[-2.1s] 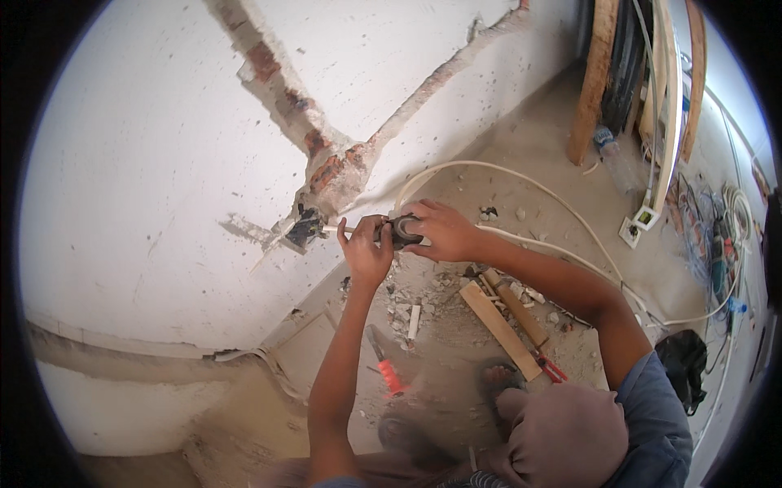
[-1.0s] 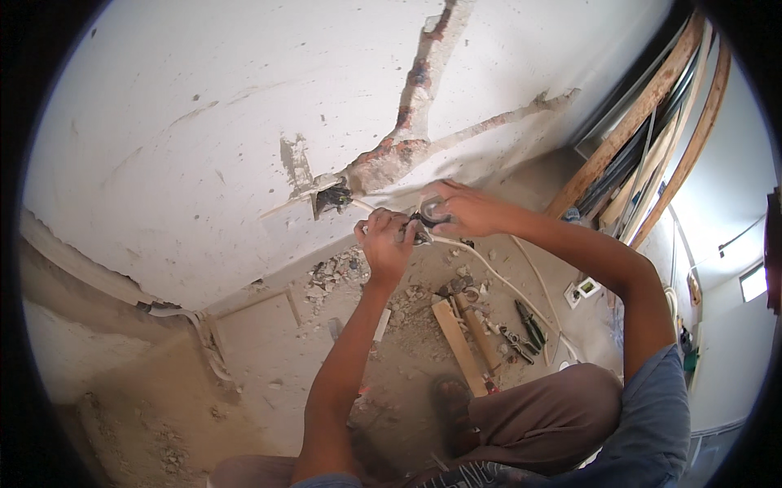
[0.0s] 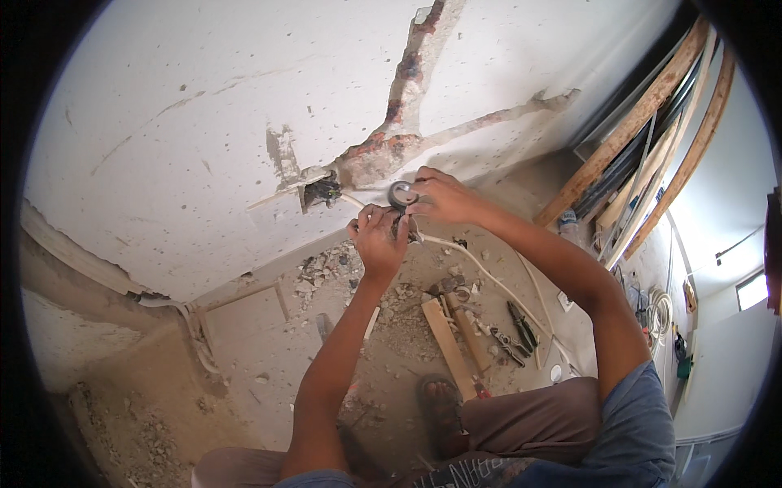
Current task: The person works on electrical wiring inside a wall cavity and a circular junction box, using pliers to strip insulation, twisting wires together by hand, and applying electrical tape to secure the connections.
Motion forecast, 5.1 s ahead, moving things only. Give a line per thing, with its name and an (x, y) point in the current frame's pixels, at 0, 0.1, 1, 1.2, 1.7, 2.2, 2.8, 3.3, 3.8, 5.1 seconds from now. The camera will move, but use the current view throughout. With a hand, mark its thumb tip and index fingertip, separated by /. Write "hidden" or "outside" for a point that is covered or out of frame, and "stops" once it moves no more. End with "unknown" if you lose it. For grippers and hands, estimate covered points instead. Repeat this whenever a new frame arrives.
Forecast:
roll of black electrical tape: (401, 195) (411, 199) (393, 195) (420, 198) (395, 190) (410, 210) (429, 214) (428, 213) (430, 216) (430, 226)
right hand: (413, 212)/(410, 197) (419, 214)/(419, 200) (411, 218)/(401, 202) (430, 218)/(428, 201) (412, 210)/(402, 195) (408, 223)/(400, 213) (422, 228)/(436, 219) (414, 217)/(416, 210) (417, 222)/(415, 209) (426, 246)/(429, 233)

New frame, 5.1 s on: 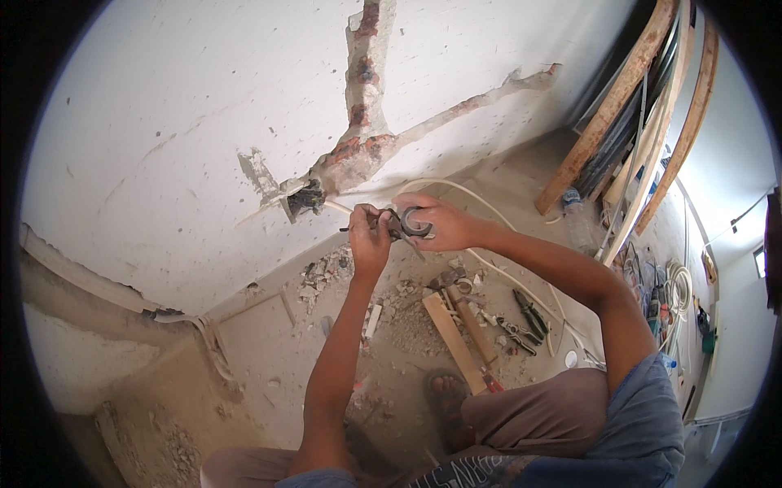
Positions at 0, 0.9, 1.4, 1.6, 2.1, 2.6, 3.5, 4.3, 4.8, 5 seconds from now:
roll of black electrical tape: (415, 222) (372, 213) (377, 197) (380, 199) (411, 210) (411, 217) (385, 211) (393, 212) (396, 198) (404, 213)
left hand: (387, 214)/(377, 211) (385, 218)/(345, 192) (380, 224)/(343, 195) (387, 219)/(363, 197) (389, 213)/(387, 209) (387, 215)/(387, 212) (387, 220)/(384, 211) (389, 220)/(386, 216) stops
right hand: (413, 242)/(415, 229) (382, 223)/(370, 214) (376, 198)/(370, 198) (398, 211)/(387, 205) (402, 222)/(398, 202) (412, 237)/(403, 220) (377, 216)/(377, 220) (387, 210)/(388, 210) (415, 214)/(410, 204) (418, 223)/(415, 213)

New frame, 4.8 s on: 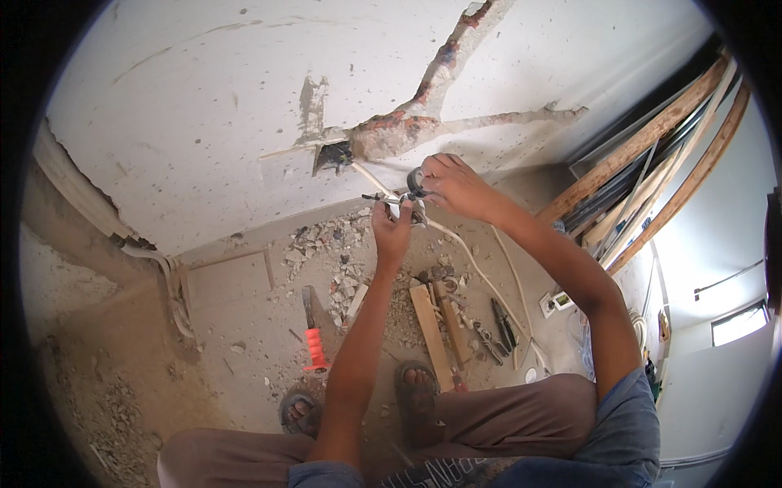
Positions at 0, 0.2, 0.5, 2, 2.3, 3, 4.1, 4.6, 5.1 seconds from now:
roll of black electrical tape: (418, 182) (425, 198) (398, 190) (399, 181) (405, 175) (425, 202) hidden hidden hidden
round junction box with wires: (409, 211) (407, 209) (407, 212) (414, 210) (408, 211) (406, 210) (376, 206) (372, 200) (369, 211)
left hand: (407, 202)/(402, 200) (406, 200)/(400, 198) (407, 205)/(400, 193) (399, 210)/(401, 194) (407, 204)/(398, 194) (406, 194)/(407, 185) (367, 199)/(350, 210) (373, 179)/(377, 188) (370, 188)/(376, 194)
right hand: (432, 202)/(429, 192) (436, 211)/(436, 200) (408, 186)/(402, 191) (412, 186)/(400, 184) (423, 193)/(415, 182) (414, 208)/(412, 191) (457, 238)/(455, 228) (396, 176)/(396, 169) (394, 192)/(396, 202)

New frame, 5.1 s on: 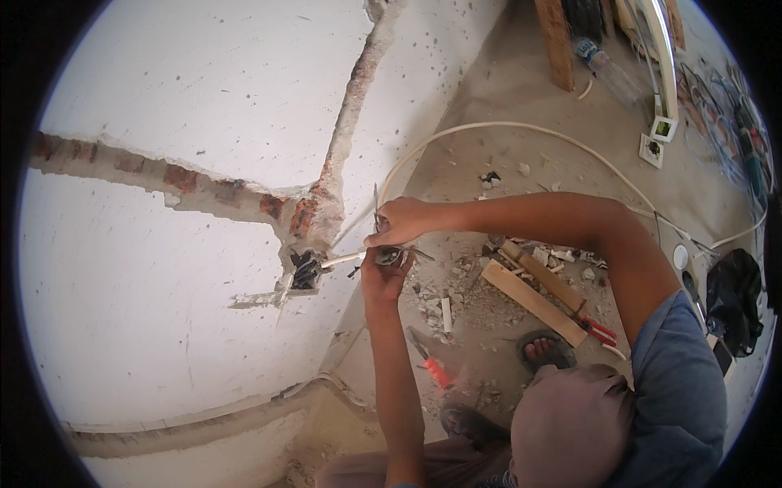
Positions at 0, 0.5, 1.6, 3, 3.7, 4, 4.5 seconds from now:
round junction box with wires: (387, 254) (391, 256) (400, 240) (397, 238) stops
left hand: (368, 242)/(382, 234) (372, 242)/(385, 236) (395, 239)/(392, 233) (392, 238)/(389, 232) (395, 236)/(388, 227) (380, 242)/(386, 230) (384, 247)/(389, 234)
right hand: (369, 247)/(393, 233) (385, 247)/(395, 245) (397, 241)/(400, 236) (382, 236)/(389, 227) (410, 234)/(403, 222) (402, 238)/(412, 227) (409, 241)/(409, 238)

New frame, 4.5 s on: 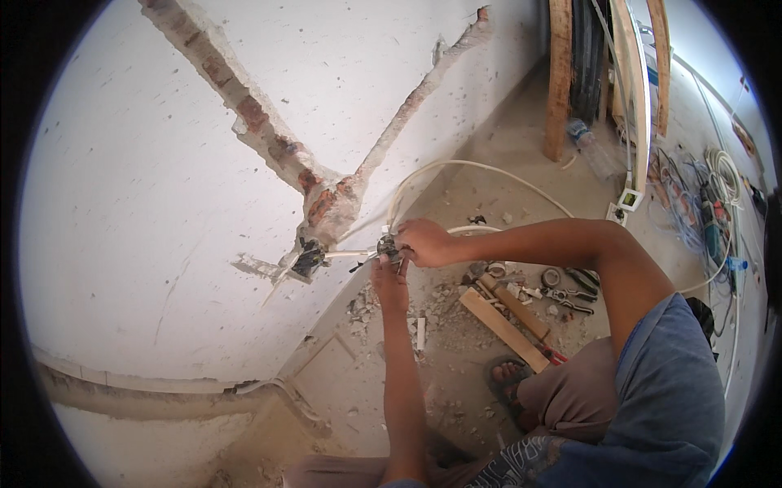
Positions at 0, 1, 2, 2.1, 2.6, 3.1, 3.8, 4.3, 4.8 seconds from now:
round junction box with wires: (390, 249) (392, 246) (387, 253) (390, 251) (392, 249) (390, 250) (390, 254) (393, 249) (393, 264)
right hand: (406, 254)/(406, 251) (397, 258)/(395, 242) (394, 266)/(398, 249) (396, 265)/(399, 247) (398, 259)/(399, 247) (396, 246)/(399, 241) (402, 249)/(399, 245) (404, 247)/(400, 244) (370, 263)/(364, 259)

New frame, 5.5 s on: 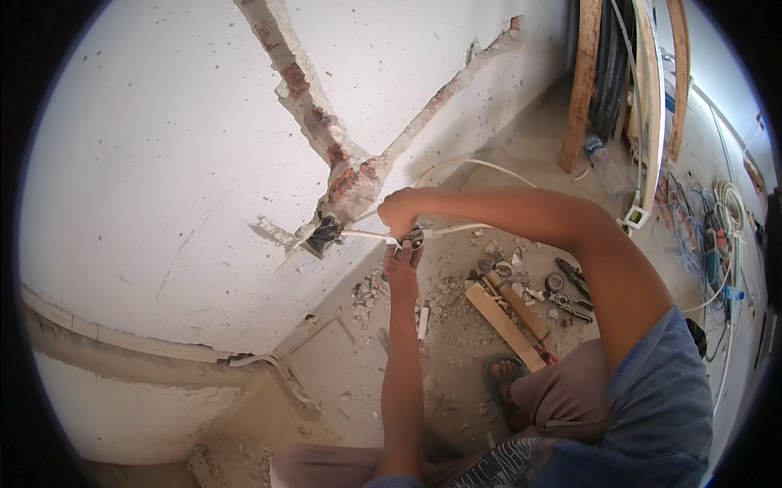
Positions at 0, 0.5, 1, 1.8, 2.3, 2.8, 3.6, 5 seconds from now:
left hand: (406, 242)/(400, 234) (389, 257)/(381, 252) (397, 252)/(392, 247) (392, 246)/(389, 239) (166, 425)/(199, 380) (147, 441)/(146, 401) (385, 234)/(380, 242) (586, 199)/(591, 170)
right hand: (402, 231)/(406, 225) (426, 182)/(437, 178) (445, 241)/(447, 226) (474, 210)/(485, 206) (521, 198)/(521, 193) (563, 229)/(565, 226) (588, 305)/(598, 294) (562, 287)/(564, 293)

